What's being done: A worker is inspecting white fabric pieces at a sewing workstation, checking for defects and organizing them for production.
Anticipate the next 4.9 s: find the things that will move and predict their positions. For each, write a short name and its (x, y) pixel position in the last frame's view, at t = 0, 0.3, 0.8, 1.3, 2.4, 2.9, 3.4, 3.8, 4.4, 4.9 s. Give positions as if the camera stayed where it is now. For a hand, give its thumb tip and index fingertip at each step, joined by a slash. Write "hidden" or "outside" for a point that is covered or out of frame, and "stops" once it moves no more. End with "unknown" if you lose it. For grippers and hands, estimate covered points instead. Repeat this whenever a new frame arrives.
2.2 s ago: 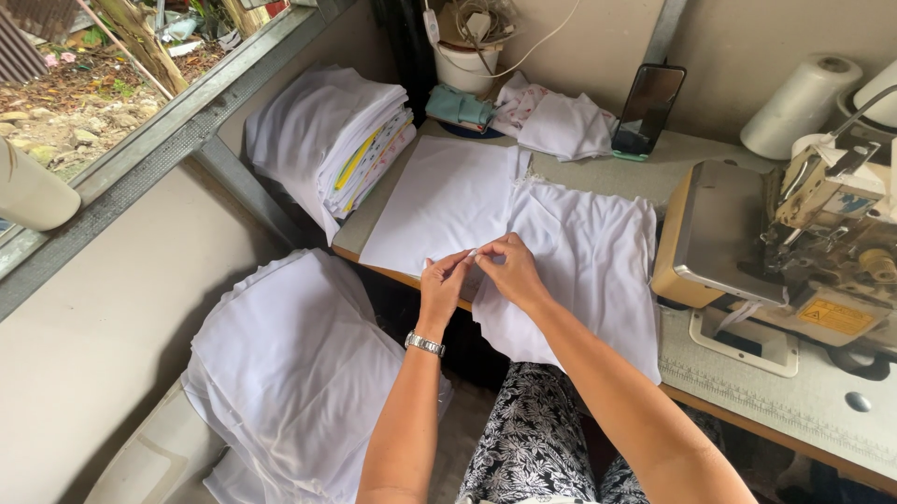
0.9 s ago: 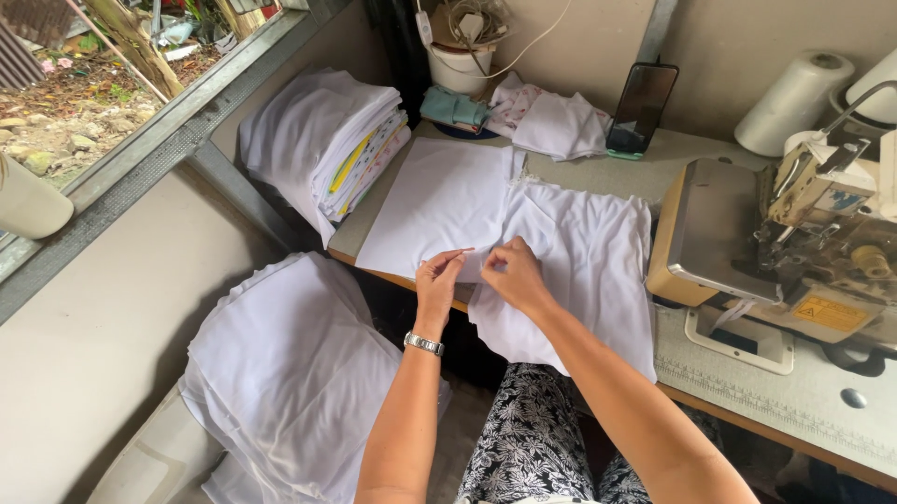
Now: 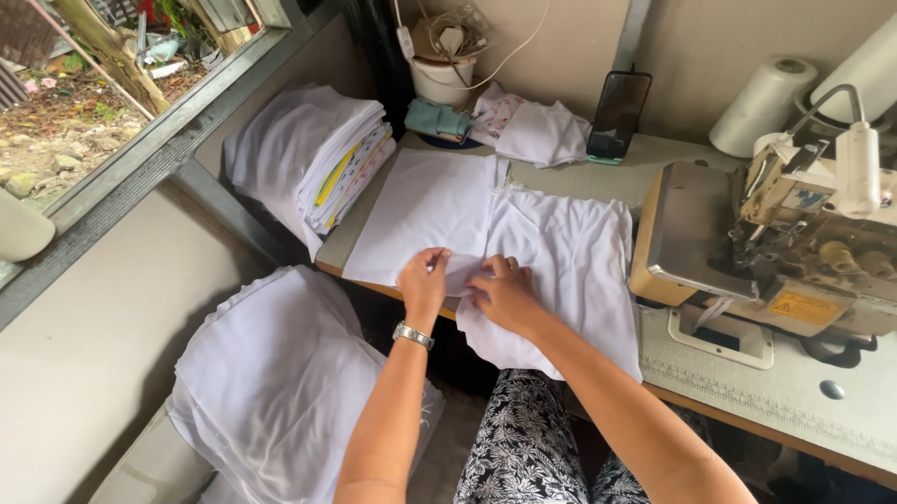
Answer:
white fabric piece: (428, 217) (438, 237) (414, 214) (333, 162) (639, 338) (650, 320) (659, 337) (656, 349) (653, 333) (650, 335)
left hand: (447, 252)/(449, 251) (400, 211)/(398, 211) (346, 175)/(344, 176) (244, 105)/(246, 104) (688, 231)/(699, 221) (713, 165)/(714, 164) (732, 258)/(730, 256) (726, 295)/(720, 284) (735, 304)/(729, 275) (720, 311)/(721, 295)
right hand: (473, 300)/(473, 287) (473, 298)/(469, 288) (474, 296)/(468, 287) (476, 298)/(469, 288) (637, 324)/(644, 298) (682, 330)/(683, 328) (680, 368)/(674, 373) (676, 385)/(666, 383) (694, 382)/(682, 376) (692, 403)/(691, 366)

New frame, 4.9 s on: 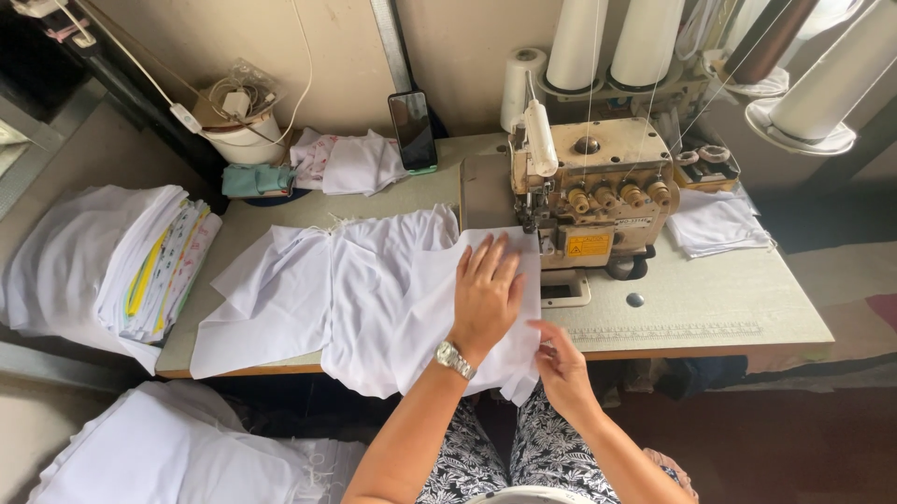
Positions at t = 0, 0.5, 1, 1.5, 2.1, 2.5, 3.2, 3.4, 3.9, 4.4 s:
white fabric piece: (484, 314) (482, 304) (481, 309) (473, 305) (463, 303) (464, 303) stops
left hand: (520, 273)/(517, 259) (486, 351)/(489, 344) (508, 424)/(500, 416) (442, 337)/(460, 345) (447, 338)/(446, 340) (449, 336)/(442, 326) (450, 334)/(450, 332) (460, 332)/(443, 328) (468, 334)/(466, 341) (465, 336)/(466, 335)
right hand: (540, 356)/(527, 325) (514, 388)/(515, 385) (506, 412)/(501, 409) (495, 354)/(480, 330) (469, 342)/(458, 342) (475, 343)/(466, 341) (469, 345)/(460, 342) (472, 343)/(467, 335) stops

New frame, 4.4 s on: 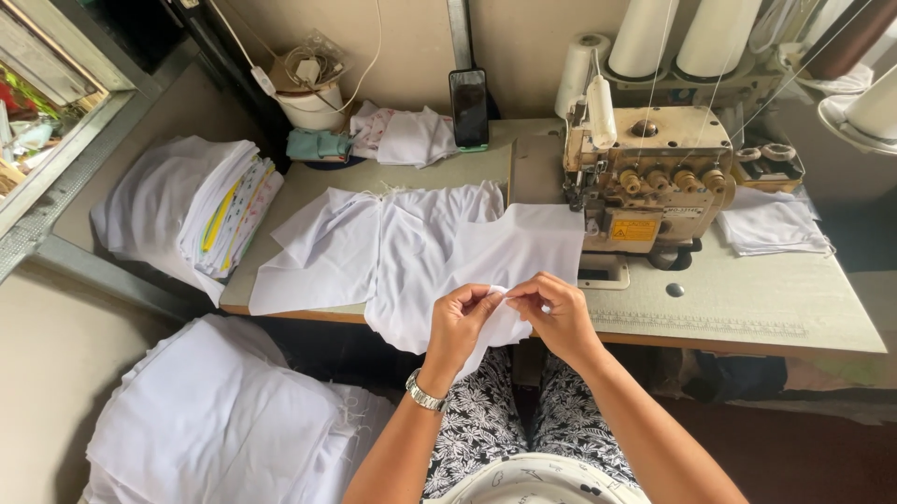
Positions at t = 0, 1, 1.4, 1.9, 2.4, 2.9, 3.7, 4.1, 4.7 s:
white fabric piece: (509, 259) (507, 259) (506, 259) (509, 292) (513, 290) (511, 294) (532, 266) stops
left hand: (502, 294)/(503, 294) (493, 304)/(502, 288) (486, 305)/(492, 301) (551, 413)/(557, 414) (555, 421)/(560, 418) (525, 416)/(530, 410) (541, 222)/(536, 224) stops
right hand: (513, 299)/(508, 297) (503, 290)/(505, 289) (533, 286)/(536, 276) (565, 287)/(577, 276) (569, 314)/(576, 309) (579, 325)/(563, 317) (560, 328)/(561, 325) stops

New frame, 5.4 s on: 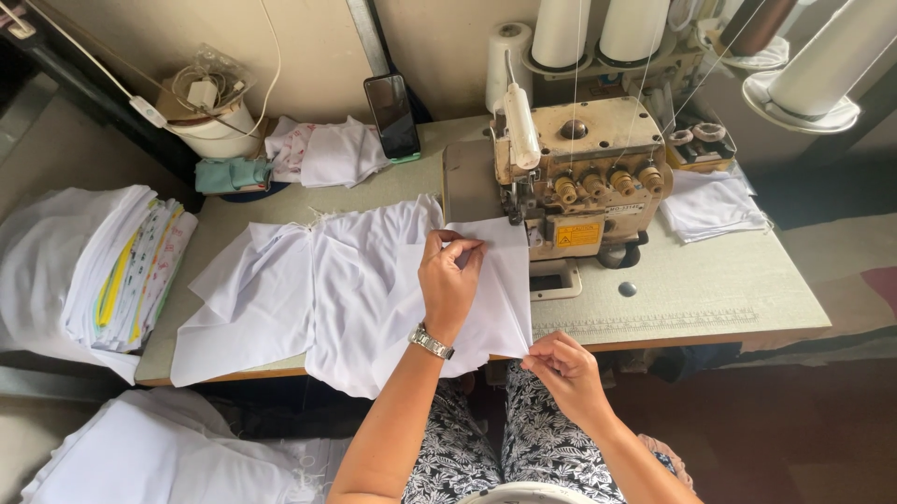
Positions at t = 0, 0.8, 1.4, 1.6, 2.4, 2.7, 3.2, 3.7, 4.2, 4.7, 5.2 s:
white fabric piece: (486, 291) (487, 272) (483, 242) (485, 231) (478, 205) (478, 199) (473, 197) (470, 195) (446, 236) (500, 305) (522, 291)
left hand: (483, 246)/(481, 244) (478, 229)/(469, 229) (481, 234)/(477, 220) (480, 234)/(477, 210) (481, 206)/(467, 192) (474, 201)/(459, 190) (467, 195)/(455, 195) (458, 186)/(446, 187) (426, 208)/(410, 201) (501, 309)/(489, 299) (501, 300)/(493, 297)
right hand: (527, 361)/(524, 360) (523, 329)/(526, 326) (525, 294)/(526, 291) (524, 281)/(526, 278) (525, 245)/(520, 237) (528, 241)/(524, 228) (522, 300)/(519, 285) (517, 303)/(512, 296) (521, 295)/(515, 287) (512, 278)/(508, 270) (552, 245)/(544, 236)

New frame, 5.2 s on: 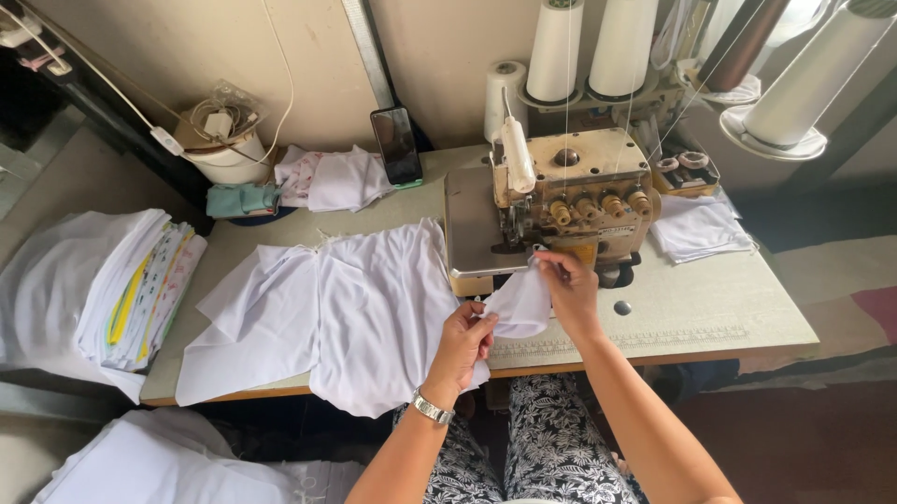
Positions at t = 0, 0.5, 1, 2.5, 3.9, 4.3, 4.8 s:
white fabric piece: (516, 308) (453, 335) (427, 343) (458, 331) (453, 334) (453, 339) (454, 330)
left hand: (497, 317)/(489, 314) (438, 288)/(431, 282) (388, 293)/(435, 278) (500, 291)/(495, 259) (522, 440)/(506, 411) (497, 438)/(499, 426) (436, 365)/(445, 348)
right hand: (544, 264)/(536, 256) (469, 365)/(472, 333) (446, 323)/(435, 286) (517, 298)/(531, 283) (499, 416)/(487, 404) (505, 401)/(484, 399) (513, 384)/(507, 380)

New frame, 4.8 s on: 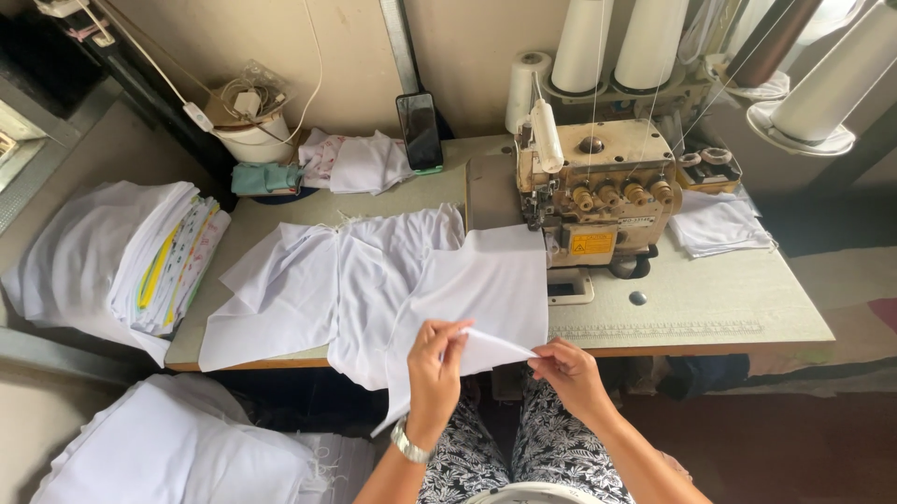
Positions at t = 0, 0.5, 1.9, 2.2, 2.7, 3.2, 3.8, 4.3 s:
white fabric piece: (479, 305) (490, 299) (506, 293) (508, 292) (507, 291) (508, 273) (502, 248) (498, 223)
left hand: (463, 335)/(472, 320) (484, 275)/(488, 273) (503, 250)/(503, 249) (503, 249)/(503, 249) (503, 247)/(503, 246) (503, 237)/(493, 237) (497, 242)/(493, 231) (494, 237)/(493, 218)
right hand: (534, 363)/(528, 359) (534, 361)/(532, 355) (541, 359)/(537, 352) (540, 360)/(537, 356) (540, 356)/(538, 352) (538, 331)/(538, 328) (539, 299)/(536, 295) (537, 271)/(535, 269)

